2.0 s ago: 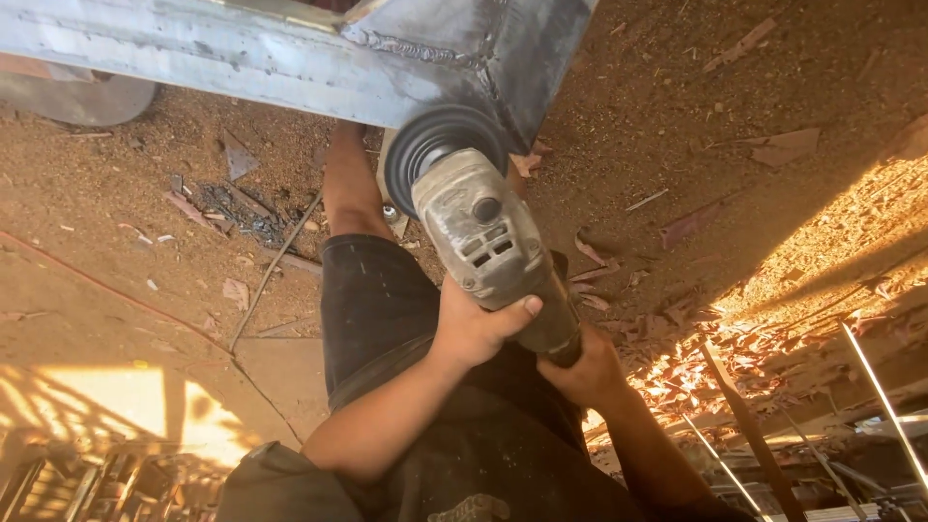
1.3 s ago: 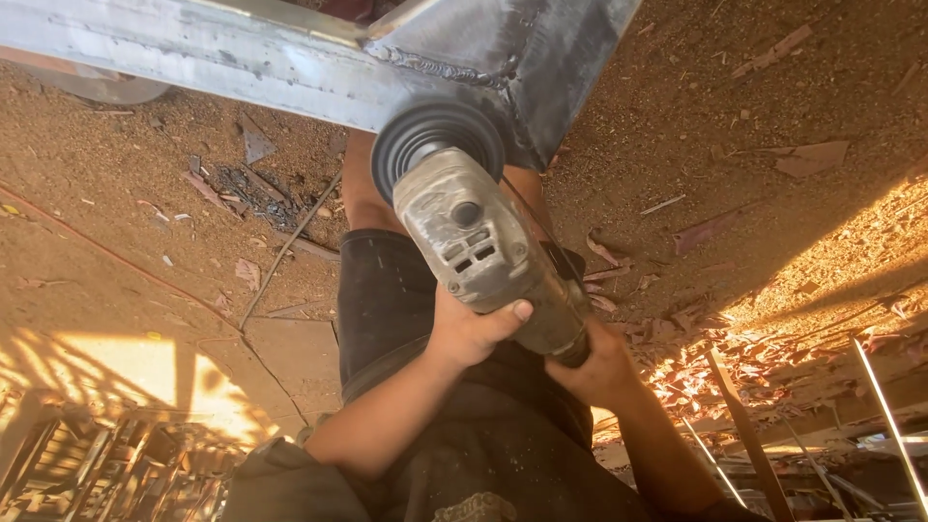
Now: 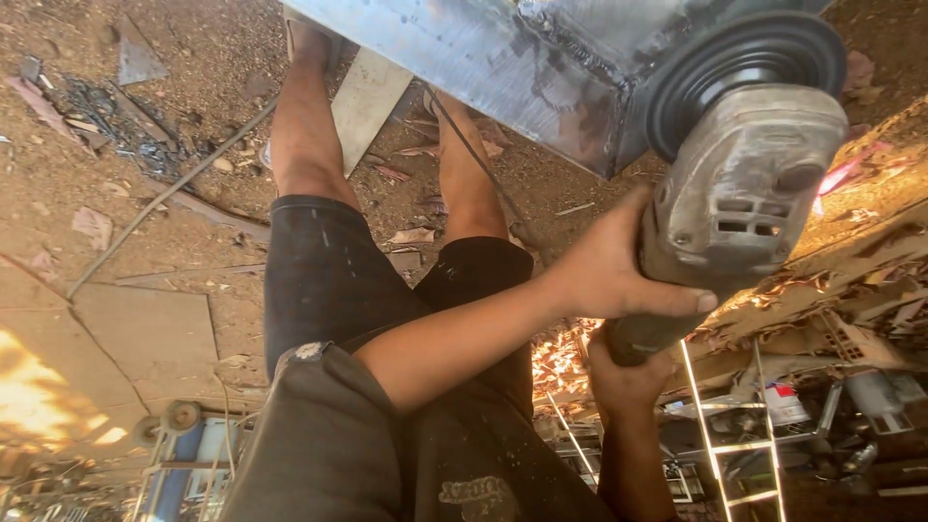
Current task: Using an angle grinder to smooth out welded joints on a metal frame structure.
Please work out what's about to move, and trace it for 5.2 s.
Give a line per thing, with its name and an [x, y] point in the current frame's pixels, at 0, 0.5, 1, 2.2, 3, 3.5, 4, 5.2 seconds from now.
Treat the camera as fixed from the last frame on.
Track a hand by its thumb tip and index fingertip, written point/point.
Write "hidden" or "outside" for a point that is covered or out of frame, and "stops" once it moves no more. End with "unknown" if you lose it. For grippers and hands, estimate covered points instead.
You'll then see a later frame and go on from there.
gray corded angle grinder: [732, 196] [571, 215] [513, 196] [791, 146] [680, 179] [638, 232] [666, 232] [707, 182]
left hand: [700, 305]/[682, 206] [607, 325]/[583, 225] [559, 300]/[539, 213] [789, 224]/[792, 112] [691, 299]/[655, 181] [648, 329]/[622, 236] [672, 332]/[645, 228] [768, 259]/[736, 166]
right hand: [589, 333]/[611, 323] [531, 356]/[540, 344] [492, 343]/[520, 324] [665, 381]/[683, 365] [610, 316]/[626, 302] [555, 326]/[578, 311] [568, 340]/[586, 332] [765, 315]/[803, 253]

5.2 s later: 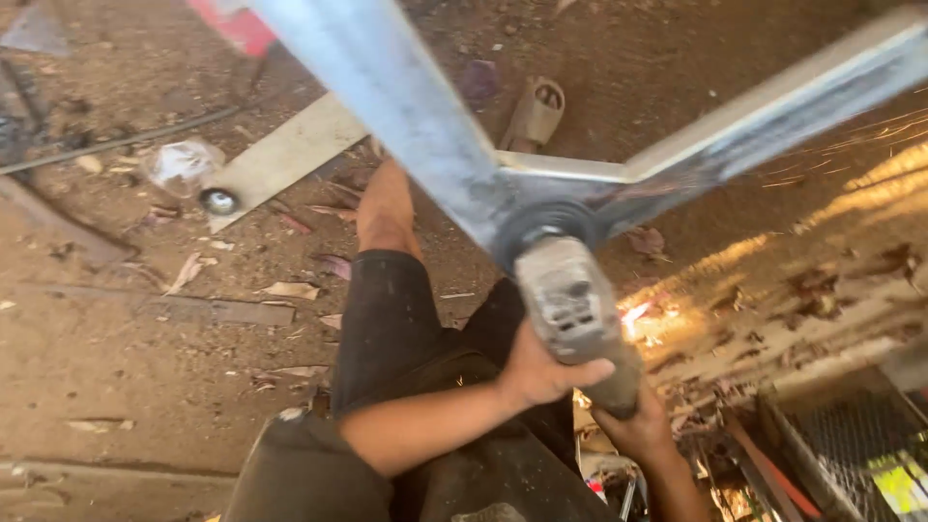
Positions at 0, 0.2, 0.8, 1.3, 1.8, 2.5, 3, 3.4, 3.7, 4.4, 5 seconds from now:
gray corded angle grinder: [570, 304] [542, 296] outside outside outside outside [817, 185] [679, 240] [784, 184] outside outside
left hand: [607, 366]/[593, 301] [602, 342]/[586, 274] outside outside outside outside outside/[864, 170] [763, 305]/[729, 242] [897, 269]/[838, 175] outside outside
right hand: [595, 410]/[620, 366] [606, 372]/[620, 333] [755, 295]/[776, 277] [832, 250]/[861, 234] [819, 263]/[839, 243] [789, 272]/[810, 261] [732, 315]/[751, 297] [681, 347]/[701, 322] [714, 312]/[741, 294] [908, 206]/outside outside

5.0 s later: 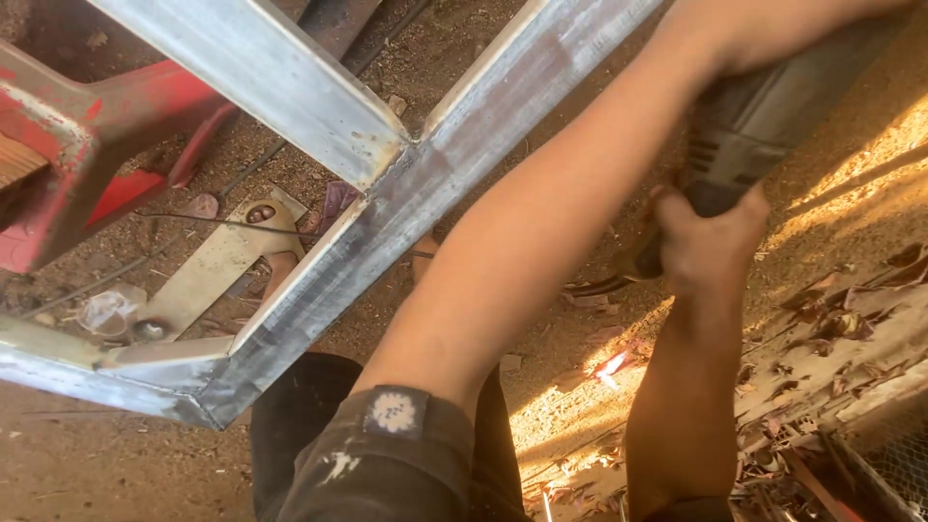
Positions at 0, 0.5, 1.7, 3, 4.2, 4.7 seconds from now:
gray corded angle grinder: [783, 87] [640, 134] [476, 286] [475, 214] [247, 186] [291, 191]
left hand: [843, 55]/outside [706, 191]/[653, 87] [511, 354]/[484, 283] [411, 332]/[429, 212] [171, 209]/[211, 185] [179, 244]/[263, 179]
right hand: [663, 185]/[685, 173] [568, 314]/[603, 293] [496, 418]/[511, 393] [510, 361]/[517, 344] [225, 328]/[278, 303] [227, 348]/[274, 333]

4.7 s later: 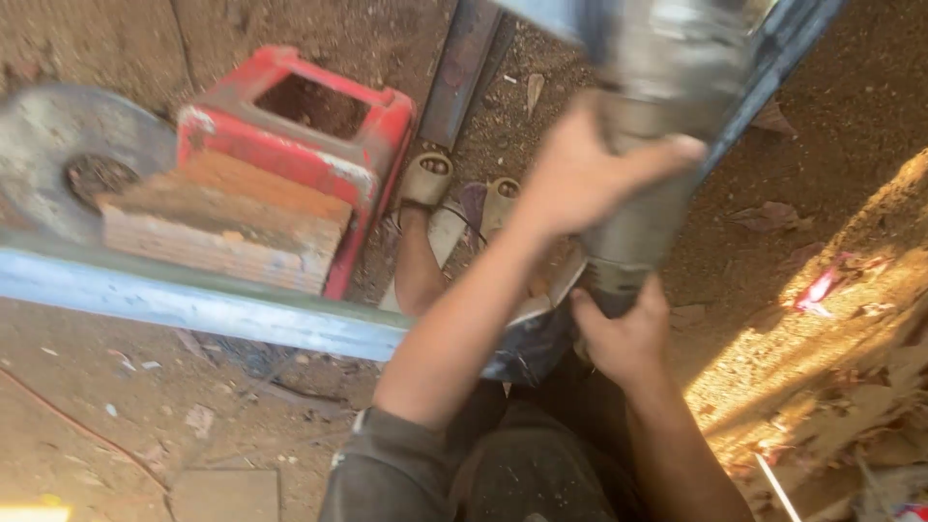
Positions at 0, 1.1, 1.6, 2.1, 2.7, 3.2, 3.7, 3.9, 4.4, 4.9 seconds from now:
gray corded angle grinder: [664, 116] [553, 33] [592, 50] [610, 54] [662, 114] outside [553, 97] outside [735, 203] [733, 189]
left hand: [693, 148]/[653, 107] [440, 23]/outside [595, 25]/outside [600, 69]/[609, 18] [604, 122]/[634, 85] outside [595, 135]/[575, 108] [403, 18]/outside [794, 237]/[737, 191] [791, 213]/[756, 153]
right hand: [579, 292]/[608, 272] [529, 263]/[548, 247] [551, 269]/[589, 243] [545, 271]/[592, 249] [570, 308]/[602, 297] [386, 235]/[417, 171] [494, 296]/[536, 272] [433, 249]/[477, 193] [620, 342]/[646, 335] [621, 334]/[653, 326]

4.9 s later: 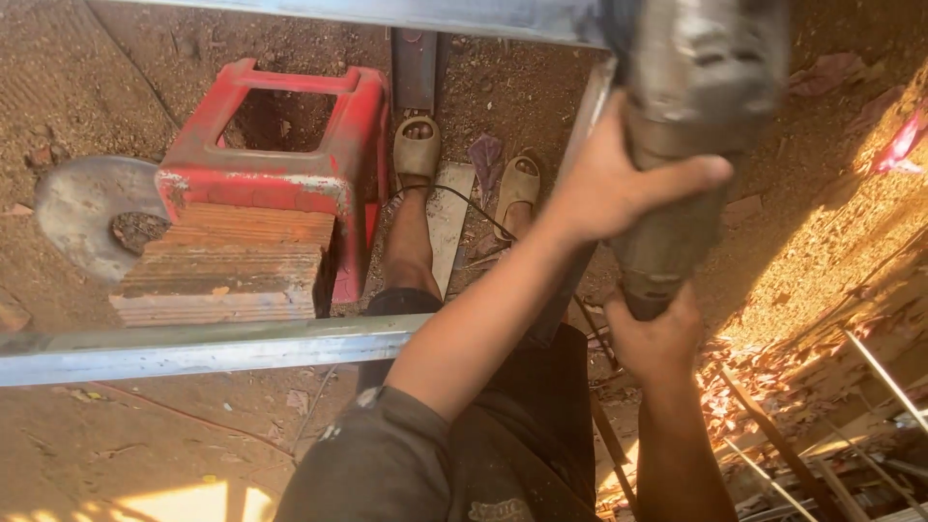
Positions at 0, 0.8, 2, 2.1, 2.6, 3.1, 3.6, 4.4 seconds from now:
gray corded angle grinder: [689, 123] [661, 142] [567, 98] [446, 95] [465, 81] [125, 29] [532, 208] [586, 507]
left hand: [720, 170]/[689, 90] [666, 197]/[628, 106] [436, 176]/[510, 95] [360, 140]/[368, 60] [228, 187]/[412, 66] outside [505, 277]/[499, 186] outside/[606, 458]
right hand: [612, 294]/[649, 276] [579, 299]/[608, 293] [535, 290]/[566, 268] [473, 280]/[505, 244] [496, 269]/[529, 242] [309, 233]/[333, 175] [529, 348]/[553, 315] unknown

